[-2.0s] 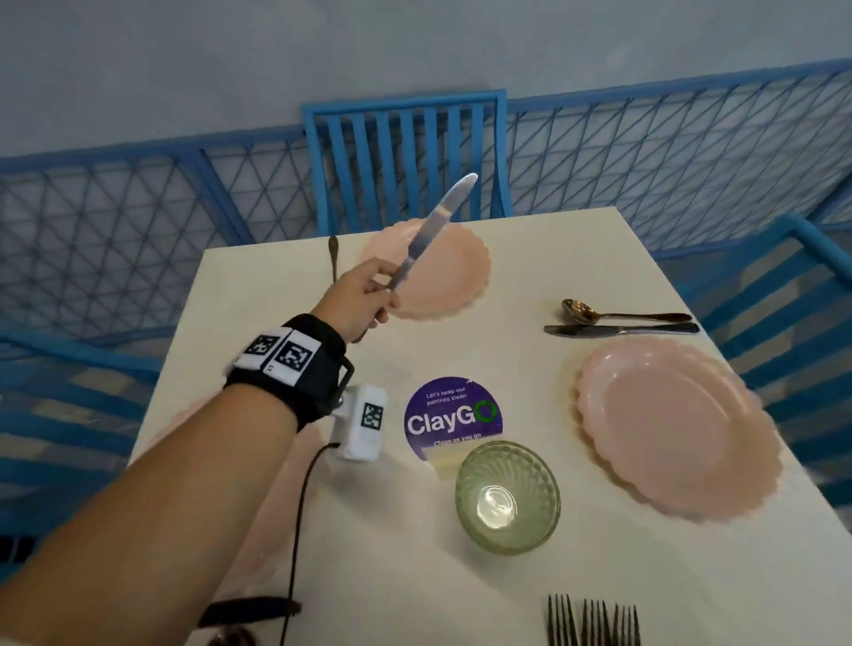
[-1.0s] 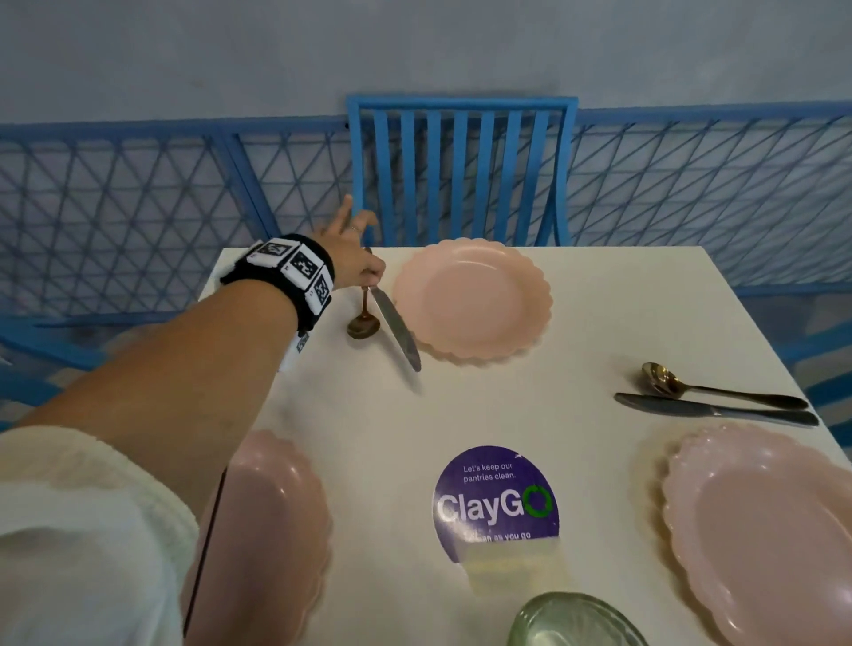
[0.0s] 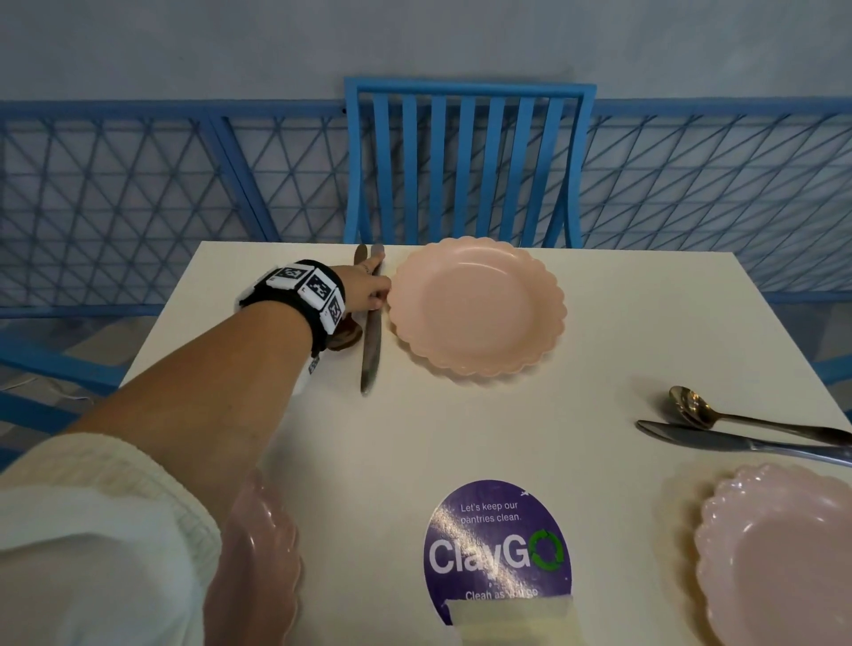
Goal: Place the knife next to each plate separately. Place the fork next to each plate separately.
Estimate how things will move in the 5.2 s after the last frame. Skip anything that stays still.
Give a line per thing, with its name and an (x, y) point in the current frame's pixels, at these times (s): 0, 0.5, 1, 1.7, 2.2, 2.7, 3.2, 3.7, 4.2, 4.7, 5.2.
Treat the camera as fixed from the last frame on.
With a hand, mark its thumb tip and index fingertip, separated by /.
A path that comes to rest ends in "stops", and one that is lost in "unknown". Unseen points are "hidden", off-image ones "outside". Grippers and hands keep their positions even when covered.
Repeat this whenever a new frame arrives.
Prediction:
gold spoon: (347, 325) hidden hidden hidden (364, 308) stops
copper fork: outside outside outside outside outside outside outside outside (616, 615) (597, 624) (599, 618)
copper fork: outside outside outside outside outside outside outside outside (623, 622) (603, 630) (604, 624)

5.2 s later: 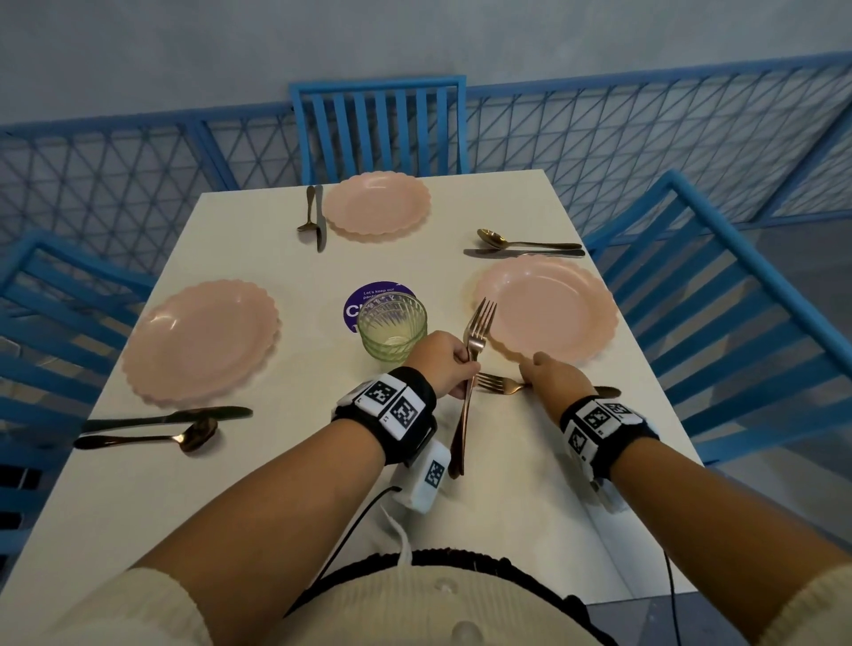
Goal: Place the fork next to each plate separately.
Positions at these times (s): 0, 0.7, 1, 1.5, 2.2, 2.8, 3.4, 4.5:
copper fork: (546, 388) (564, 373) (568, 372) (575, 375) stops
copper fork: (469, 384) (462, 379) (464, 381) (426, 334) (208, 257) (240, 279) (225, 282) (217, 279)
copper fork: (470, 384) (463, 379) (465, 381) (435, 343) (350, 327) (373, 357) (362, 362) (329, 339)
left hand: (478, 365)/(473, 374) (472, 359)/(469, 367) (476, 360)/(472, 369) (426, 315)/(426, 326) (197, 252)/(209, 257) (235, 276)/(243, 275) (210, 277)/(222, 271) (258, 306)/(268, 315)
right hand: (534, 386)/(524, 374) (549, 377)/(541, 368) (552, 375)/(546, 367) (425, 349)/(426, 334) (284, 314)/(281, 307) (299, 324)/(297, 317) (286, 325)/(284, 318) (272, 315)/(271, 317)

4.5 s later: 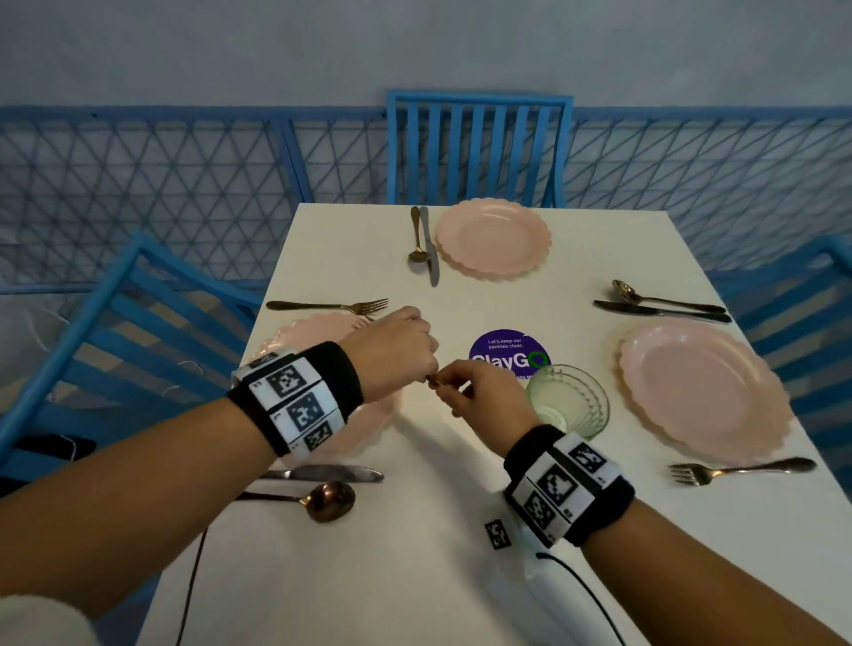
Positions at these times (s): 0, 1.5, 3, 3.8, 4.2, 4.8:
copper fork: (429, 377) hidden hidden (560, 239) stops

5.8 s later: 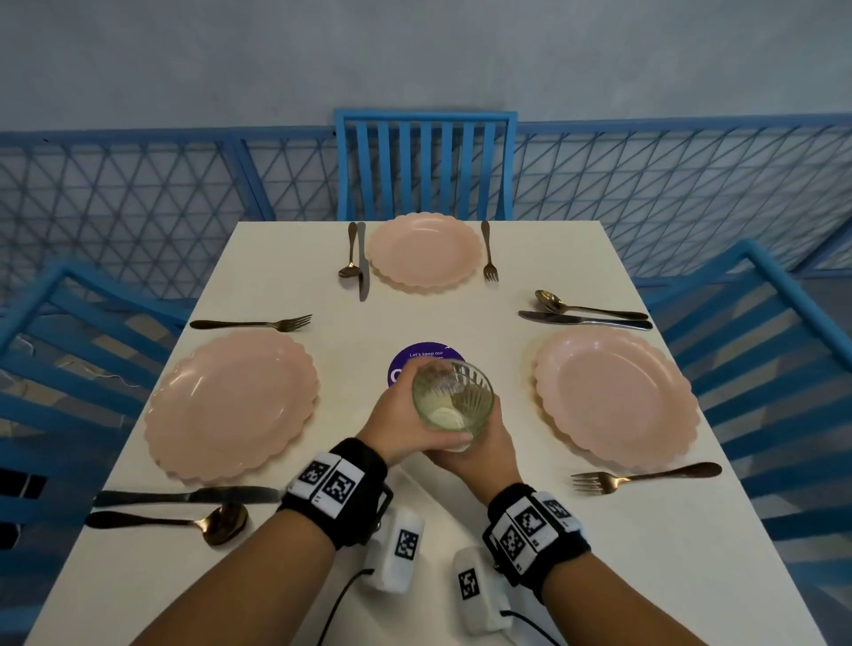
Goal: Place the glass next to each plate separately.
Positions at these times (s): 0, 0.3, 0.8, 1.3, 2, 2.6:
ribbed green glass: (453, 397) (406, 265) (375, 277) (375, 285) stops
ribbed green glass: hidden (447, 375) (455, 355) (457, 360) (467, 383) (441, 301)
ribbed green glass: hidden (447, 390) (455, 368) (457, 373) (467, 402) (516, 325)
left hand: (469, 445)/(450, 370) (440, 303)/(406, 244) (390, 293)/(360, 262) (406, 287)/(346, 225) (484, 430)/(462, 357) (467, 330)/(438, 281)
right hand: (423, 444)/(465, 392) (420, 413)/(460, 358) (428, 392)/(467, 340) (430, 397)/(470, 345) (436, 422)/(479, 370) (488, 345)/(531, 312)

